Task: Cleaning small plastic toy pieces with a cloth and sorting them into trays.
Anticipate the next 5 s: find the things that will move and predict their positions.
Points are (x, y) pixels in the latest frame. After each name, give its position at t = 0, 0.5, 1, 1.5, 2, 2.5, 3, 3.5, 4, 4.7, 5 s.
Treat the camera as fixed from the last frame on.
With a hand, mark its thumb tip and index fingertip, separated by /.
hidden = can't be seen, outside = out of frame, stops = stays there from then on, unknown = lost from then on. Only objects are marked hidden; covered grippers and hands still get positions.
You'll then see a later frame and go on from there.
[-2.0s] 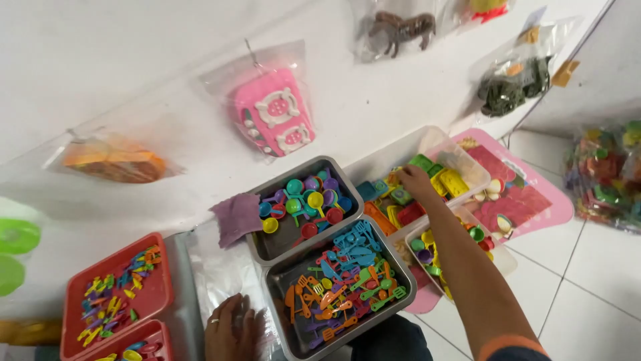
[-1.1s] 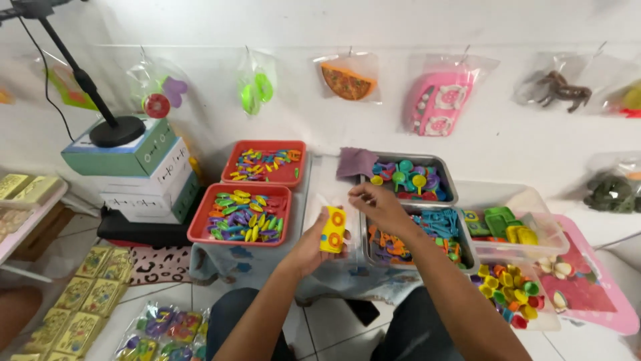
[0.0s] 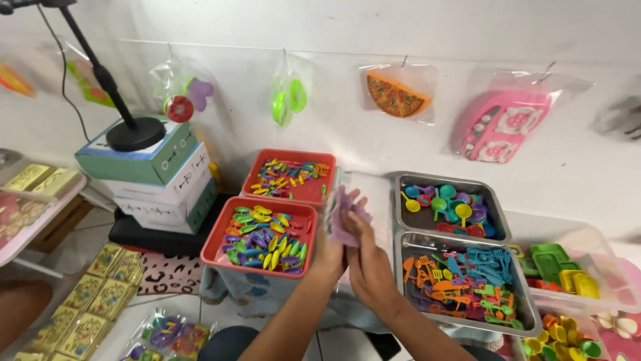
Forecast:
yellow toy stove: (331, 209) (324, 202) (329, 210) (345, 220) (353, 222) (350, 225) (351, 272) (355, 248) (343, 227) (352, 279) (352, 244)
purple and grey cloth: (346, 219) (340, 216) (343, 237) (360, 231) (367, 235) (360, 237) (368, 239) (376, 236) (357, 250) (368, 240) (391, 242)
left hand: (344, 202)/(346, 184) (317, 206)/(334, 191) (320, 214)/(340, 201) (336, 223)/(362, 208) (346, 223)/(365, 207) (344, 229)/(364, 217) (350, 225)/(372, 217) (345, 220)/(370, 213) (330, 216)/(355, 202) (350, 244)/(359, 241) (353, 227)/(360, 213)
right hand: (349, 247)/(351, 215) (344, 248)/(348, 219) (346, 264)/(347, 233) (357, 255)/(358, 225) (367, 255)/(367, 226) (360, 257)/(362, 227) (370, 256)/(367, 230) (373, 253)/(371, 229) (362, 276)/(354, 241) (364, 266)/(368, 231) (391, 248)/(388, 236)

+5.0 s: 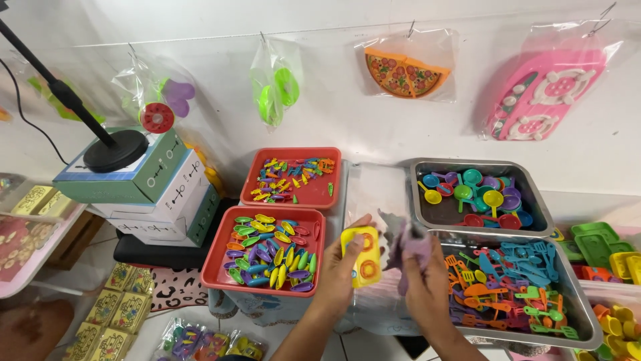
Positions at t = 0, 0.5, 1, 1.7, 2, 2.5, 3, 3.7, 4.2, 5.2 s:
yellow toy stove: (363, 257) (372, 245) (361, 254) (372, 242) (377, 245) (375, 242) (359, 257) (363, 258) (359, 239) (390, 256)
purple and grey cloth: (409, 251) (396, 266) (426, 246) (381, 267) (381, 273) (384, 271) (425, 248) (405, 257) (374, 262) (427, 251)
left hand: (362, 239)/(369, 219) (368, 252)/(373, 224) (337, 235)/(362, 218) (363, 248)/(384, 229) (368, 251)/(390, 239) (367, 248)/(385, 233) (335, 237)/(365, 220) (339, 237)/(371, 222) (346, 241)/(374, 229) (391, 258)/(388, 249)
right hand: (408, 257)/(405, 243) (380, 278)/(383, 253) (427, 256)/(417, 255) (382, 285)/(375, 252) (384, 291)/(377, 259) (391, 289)/(375, 253) (430, 256)/(420, 257) (413, 260)/(408, 246) (381, 290)/(372, 259) (400, 257)/(403, 255)

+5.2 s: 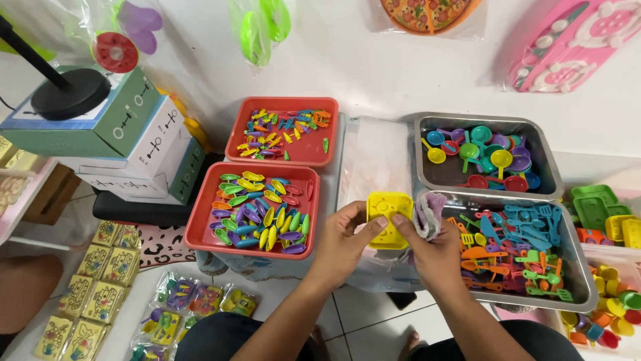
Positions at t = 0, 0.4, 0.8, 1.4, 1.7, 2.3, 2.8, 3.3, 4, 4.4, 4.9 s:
yellow toy stove: (389, 220) (393, 220) (382, 219) (343, 207) (350, 207) (353, 196) (343, 198) (345, 197) (343, 198) (357, 200) (364, 215)
purple and grey cloth: (429, 215) (431, 215) (418, 212) (409, 223) (436, 198) (369, 223) (358, 236) (361, 238) (365, 224) (381, 202) (417, 207)
left hand: (390, 222)/(387, 211) (387, 225)/(385, 216) (365, 208)/(383, 208) (336, 194)/(338, 184) (324, 189)/(347, 180) (343, 208)/(363, 194) (315, 195)/(355, 193) (318, 195)/(364, 195) (321, 197)/(357, 186) (345, 207)/(363, 197) (341, 198)/(367, 192)
right hand: (399, 220)/(402, 218) (401, 221)/(402, 216) (387, 226)/(395, 214) (429, 192)/(408, 195) (436, 202)/(436, 222) (370, 252)/(362, 228) (363, 262)/(350, 237) (372, 262)/(360, 235) (379, 255)/(358, 224) (374, 246)/(367, 207) (426, 210)/(420, 202)

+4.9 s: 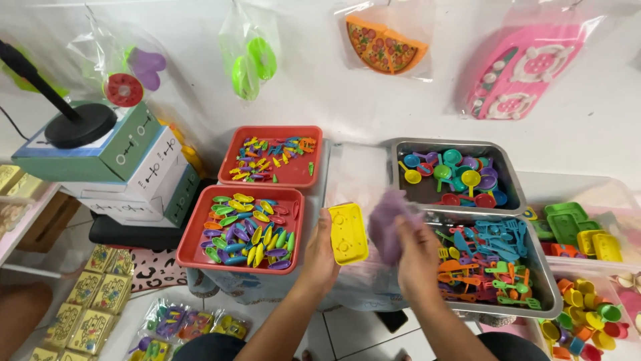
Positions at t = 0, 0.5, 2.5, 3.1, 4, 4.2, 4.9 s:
yellow toy stove: (348, 234) (354, 238) (359, 181) stops
purple and grey cloth: (393, 223) (389, 237) (320, 209) (338, 202) (356, 151) (351, 171) (363, 181)
small yellow toy pot: hidden hidden hidden hidden (377, 170) (368, 180) (386, 187)
left hand: (322, 216)/(348, 210) (359, 223)/(363, 214) (312, 205)/(312, 191) (324, 194)/(319, 178) (355, 174)/(368, 170) (364, 194)/(366, 180) (364, 199)/(373, 198)
right hand: (400, 226)/(395, 218) (379, 232)/(382, 221) outside (581, 301)/(606, 310) (374, 187)/(383, 155) (368, 194)/(372, 168) (380, 201)/(390, 174)

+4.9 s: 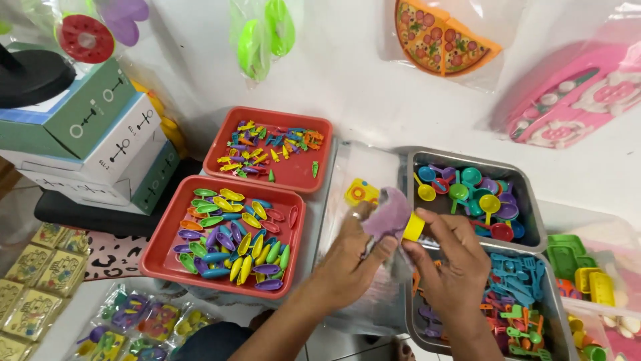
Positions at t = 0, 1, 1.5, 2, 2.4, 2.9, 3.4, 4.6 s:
purple and grey cloth: (388, 217) (375, 215) (393, 238) (389, 239) (377, 236) (387, 210) (384, 219) (325, 192)
small yellow toy pot: (414, 227) (412, 231) (403, 230) (388, 243) (377, 253) (397, 227) (391, 232) (370, 239)
left hand: (389, 243)/(394, 238) (371, 227)/(377, 227) (384, 228)/(393, 226) (377, 233)/(390, 233) (367, 224)/(384, 232) (374, 227)/(391, 225) (370, 222)/(387, 226) (285, 174)/(331, 173)
right hand: (404, 243)/(422, 212) (419, 253)/(438, 231) (404, 263)/(407, 217) (393, 266)/(395, 228) (376, 269)/(389, 238) (406, 252)/(410, 216) (400, 252)/(406, 212) (371, 251)/(379, 226)

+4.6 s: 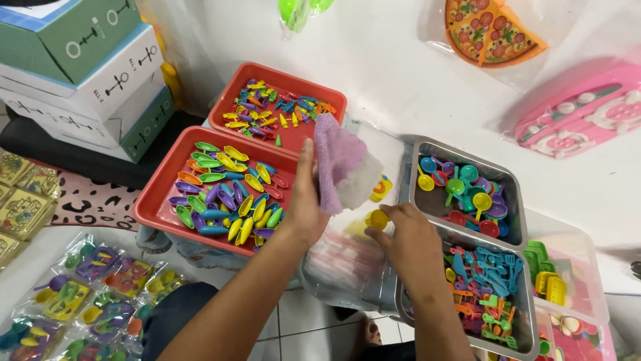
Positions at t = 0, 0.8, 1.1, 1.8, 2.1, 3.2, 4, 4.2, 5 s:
purple and grey cloth: (343, 165) (423, 230) (407, 236) (410, 252) (397, 254) (388, 232) (387, 261) (404, 260) (342, 165)
left hand: (306, 139)/(350, 146) (407, 226)/(410, 182) (405, 232)/(405, 203) (410, 238)/(390, 228) (405, 227)/(386, 218) (387, 226)/(387, 196) (381, 266)/(360, 263) (383, 260)/(363, 261) (339, 163)/(341, 156)
right hand: (369, 233)/(380, 210) (413, 216)/(422, 208) (427, 211)/(416, 227) (409, 218)/(407, 213) (448, 242)/(400, 214) (412, 234)/(408, 220) (403, 265)/(392, 230) (415, 246)/(407, 239) (548, 281)/(554, 276)

